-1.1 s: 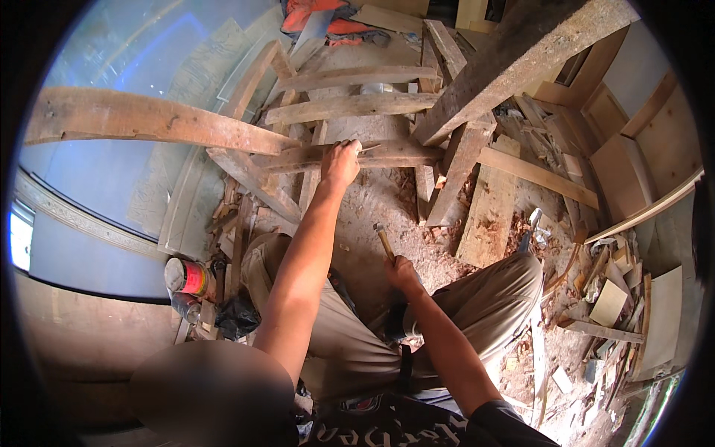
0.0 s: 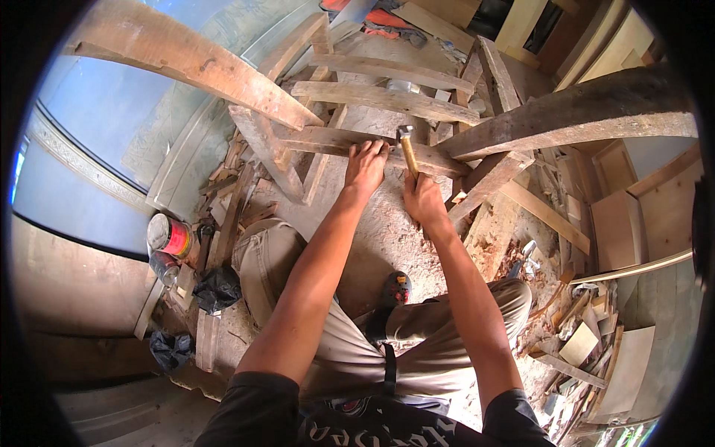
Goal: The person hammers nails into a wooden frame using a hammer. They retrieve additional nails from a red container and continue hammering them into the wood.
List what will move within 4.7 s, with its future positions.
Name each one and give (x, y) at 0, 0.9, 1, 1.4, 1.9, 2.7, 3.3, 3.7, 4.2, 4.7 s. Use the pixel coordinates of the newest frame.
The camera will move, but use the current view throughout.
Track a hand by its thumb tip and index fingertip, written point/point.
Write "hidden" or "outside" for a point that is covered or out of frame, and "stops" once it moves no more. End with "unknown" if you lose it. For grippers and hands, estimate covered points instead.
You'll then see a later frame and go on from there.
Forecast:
hammer with wooden handle: (411, 163) (417, 155) (418, 154) (411, 235) (403, 230) (410, 237) (403, 236) (408, 232) (413, 233) (415, 235)
thin metal nail: hidden hidden hidden hidden hidden hidden hidden (356, 106) (399, 159) (396, 149)
left hand: (377, 165)/(384, 145) (379, 164)/(384, 146) (380, 162)/(384, 148) (367, 144)/(369, 142) (306, 95)/(307, 90) (297, 88)/(301, 87) (303, 86)/(304, 87) (372, 119)/(373, 121) (398, 169)/(398, 174) (394, 153)/(393, 151)
right hand: (407, 173)/(417, 180) (413, 168)/(422, 179) (415, 170)/(424, 180) (406, 245)/(402, 258) (399, 242)/(395, 254) (405, 248)/(400, 263) (400, 247)/(398, 262) (404, 247)/(400, 259) stops

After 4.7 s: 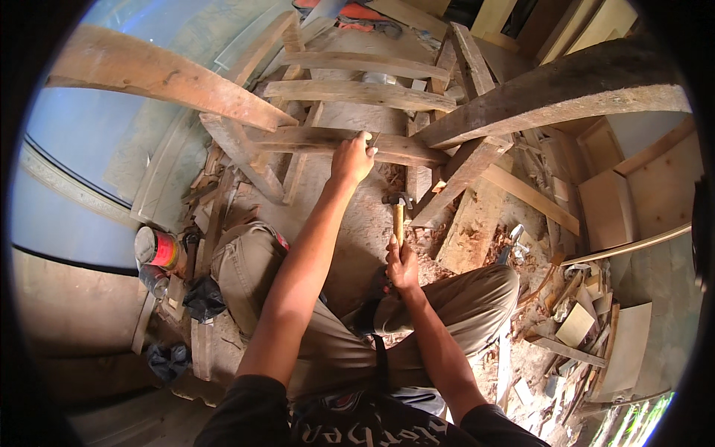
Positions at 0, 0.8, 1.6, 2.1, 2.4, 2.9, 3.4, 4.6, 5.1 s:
hammer with wooden handle: (399, 228) (407, 219) (415, 151) (414, 154) (411, 150) (416, 155) (416, 173) (408, 230) (400, 237)
thin metal nail: (373, 142) (393, 146) (388, 144) (392, 144) (389, 147) (389, 148) (391, 148) (302, 108) hidden
left hand: (371, 147)/(371, 144) (379, 149)/(382, 144) (377, 152)/(380, 148) (379, 154)/(385, 146) (376, 151)/(381, 145) (374, 154)/(381, 148) (373, 156)/(383, 148) (309, 113)/(308, 111) (282, 85)/(283, 81)
right hand: (393, 238)/(389, 253) (401, 228)/(398, 242) (404, 167)/(413, 178) (412, 172)/(419, 179) (406, 168)/(414, 179) (407, 171)/(417, 182) (411, 185)/(416, 198) (402, 242)/(399, 259) (396, 245)/(397, 263)

